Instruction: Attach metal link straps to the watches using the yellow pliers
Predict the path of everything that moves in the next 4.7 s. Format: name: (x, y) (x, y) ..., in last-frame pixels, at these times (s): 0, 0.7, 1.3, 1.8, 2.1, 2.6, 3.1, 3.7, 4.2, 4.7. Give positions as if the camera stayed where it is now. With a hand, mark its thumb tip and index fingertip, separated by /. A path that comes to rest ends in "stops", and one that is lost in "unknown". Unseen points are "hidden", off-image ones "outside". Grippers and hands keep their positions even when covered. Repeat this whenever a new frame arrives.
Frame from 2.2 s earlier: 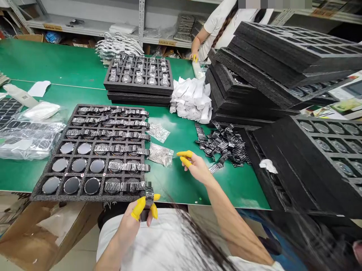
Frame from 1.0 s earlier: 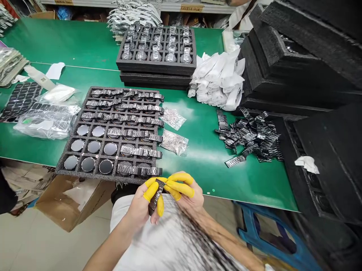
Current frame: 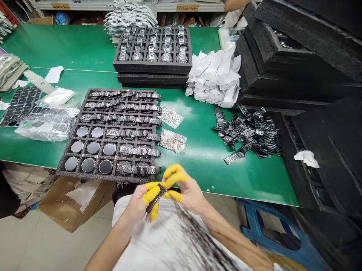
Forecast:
black metal link strap: (155, 199) (167, 209) (196, 179) (159, 183) (159, 185) (159, 186) (160, 187) (160, 187) (156, 187) (158, 191)
round black watch case: (97, 132) (97, 132) (95, 133) (141, 164) (155, 176) (156, 177) (157, 179) (156, 179) (140, 183) (156, 194)
left hand: (160, 188)/(169, 188) (167, 224)/(178, 221) (99, 138)/(99, 136) (145, 166)/(146, 159) (150, 180)/(161, 168) (147, 184)/(163, 169) (146, 183)/(164, 171) (156, 186)/(166, 175) (141, 180)/(139, 174) (160, 194)/(156, 184)
right hand: (163, 195)/(164, 186) (183, 213)/(176, 215) (200, 176)/(193, 183) (162, 180)/(157, 186) (151, 186)/(155, 193) (153, 185)/(156, 192) (154, 187)/(157, 193) (159, 179)/(157, 188) (154, 201)/(149, 186) (162, 178)/(159, 177)

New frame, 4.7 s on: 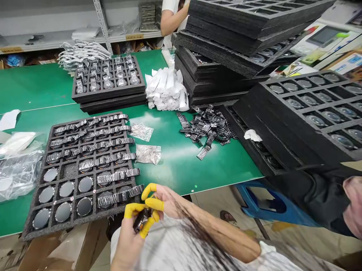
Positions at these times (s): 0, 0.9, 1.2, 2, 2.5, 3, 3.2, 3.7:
black metal link strap: (146, 215) (139, 199) (141, 198) (147, 213) (145, 216) (144, 214) (143, 215) (144, 218)
round black watch case: (140, 221) (130, 212) (132, 212) (128, 223) (133, 213) (131, 211) (129, 214) (128, 224)
left hand: (149, 217)/(142, 208) (136, 207)/(135, 192) (136, 208)/(138, 190) (140, 213)/(139, 196) (134, 214)/(146, 195) (138, 216)/(144, 195) (140, 220)/(145, 198) (129, 215)/(139, 200)
right hand: (143, 201)/(142, 200) (154, 185)/(156, 179) (146, 197)/(148, 189) (157, 205)/(154, 204) (140, 224)/(142, 230) (143, 208)/(145, 218) (142, 211)/(143, 220) (144, 210)/(143, 216)

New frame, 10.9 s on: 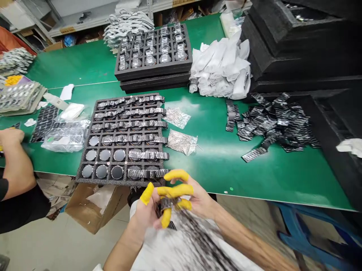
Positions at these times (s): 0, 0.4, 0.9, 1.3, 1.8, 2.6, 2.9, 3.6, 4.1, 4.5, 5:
black metal link strap: (165, 205) (191, 204) (185, 206) (188, 196) (164, 185) (165, 192) (165, 194) (154, 194) (162, 186) (160, 185) (176, 185)
round black watch case: (94, 141) (91, 144) (91, 144) (85, 141) (156, 180) (157, 187) (156, 189) (131, 194) (161, 197) (155, 195) (165, 195)
left hand: (155, 189)/(182, 200) (95, 147)/(97, 143) (97, 146)/(94, 146) (96, 140)/(93, 139) (162, 185)/(164, 176) (159, 192)/(168, 177) (162, 196)/(169, 181) unknown
right hand: (176, 207)/(170, 196) (199, 206)/(193, 205) (189, 199)/(185, 201) (186, 191)/(184, 192) (160, 187)/(160, 192) (166, 188)/(168, 196) (164, 189)/(167, 198) (163, 203)/(162, 200) (198, 147)/(200, 145) (208, 144)/(205, 147) (185, 194)/(183, 191)

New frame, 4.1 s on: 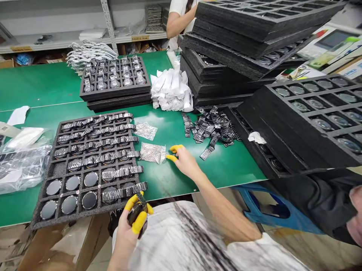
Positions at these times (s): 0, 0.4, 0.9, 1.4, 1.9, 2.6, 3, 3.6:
black metal link strap: (140, 203) (135, 204) (147, 200) (146, 203) (144, 219) (145, 213) (141, 216) (123, 216)
round black watch case: (136, 216) (130, 215) (139, 211) (138, 214) (129, 212) (137, 207) (133, 211) (105, 227)
left hand: (145, 210)/(141, 197) (144, 207)/(141, 194) (153, 208)/(151, 190) (152, 212)/(150, 193) (143, 208)/(143, 192) (139, 209)/(150, 192) (146, 218)/(151, 196) (113, 222)/(112, 203)
right hand: (168, 156)/(169, 154) (174, 152)/(173, 155) (160, 205)/(158, 203) (155, 202)/(156, 198) (166, 202)/(161, 207) (145, 217)/(149, 224) (145, 209)/(148, 217) (137, 222)/(136, 218)

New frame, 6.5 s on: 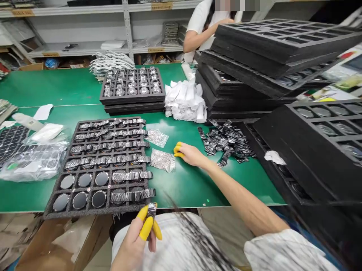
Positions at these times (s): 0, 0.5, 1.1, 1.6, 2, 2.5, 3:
black metal link strap: (152, 212) (150, 213) (150, 214) (155, 228) (171, 219) (166, 210) (147, 210)
round black watch case: (102, 178) (102, 178) (102, 178) (102, 178) (101, 179) (104, 181) (140, 204)
left hand: (151, 219)/(157, 215) (150, 208)/(154, 203) (151, 211)/(154, 203) (141, 215)/(149, 208) (105, 183)/(105, 181) (110, 182)/(108, 178) (139, 210)/(147, 196)
right hand: (177, 153)/(177, 156) (158, 205)/(156, 196) (153, 206)/(154, 202) (172, 241)/(164, 242) (174, 221)/(169, 220) (163, 205)/(162, 209) (141, 217)/(142, 223)

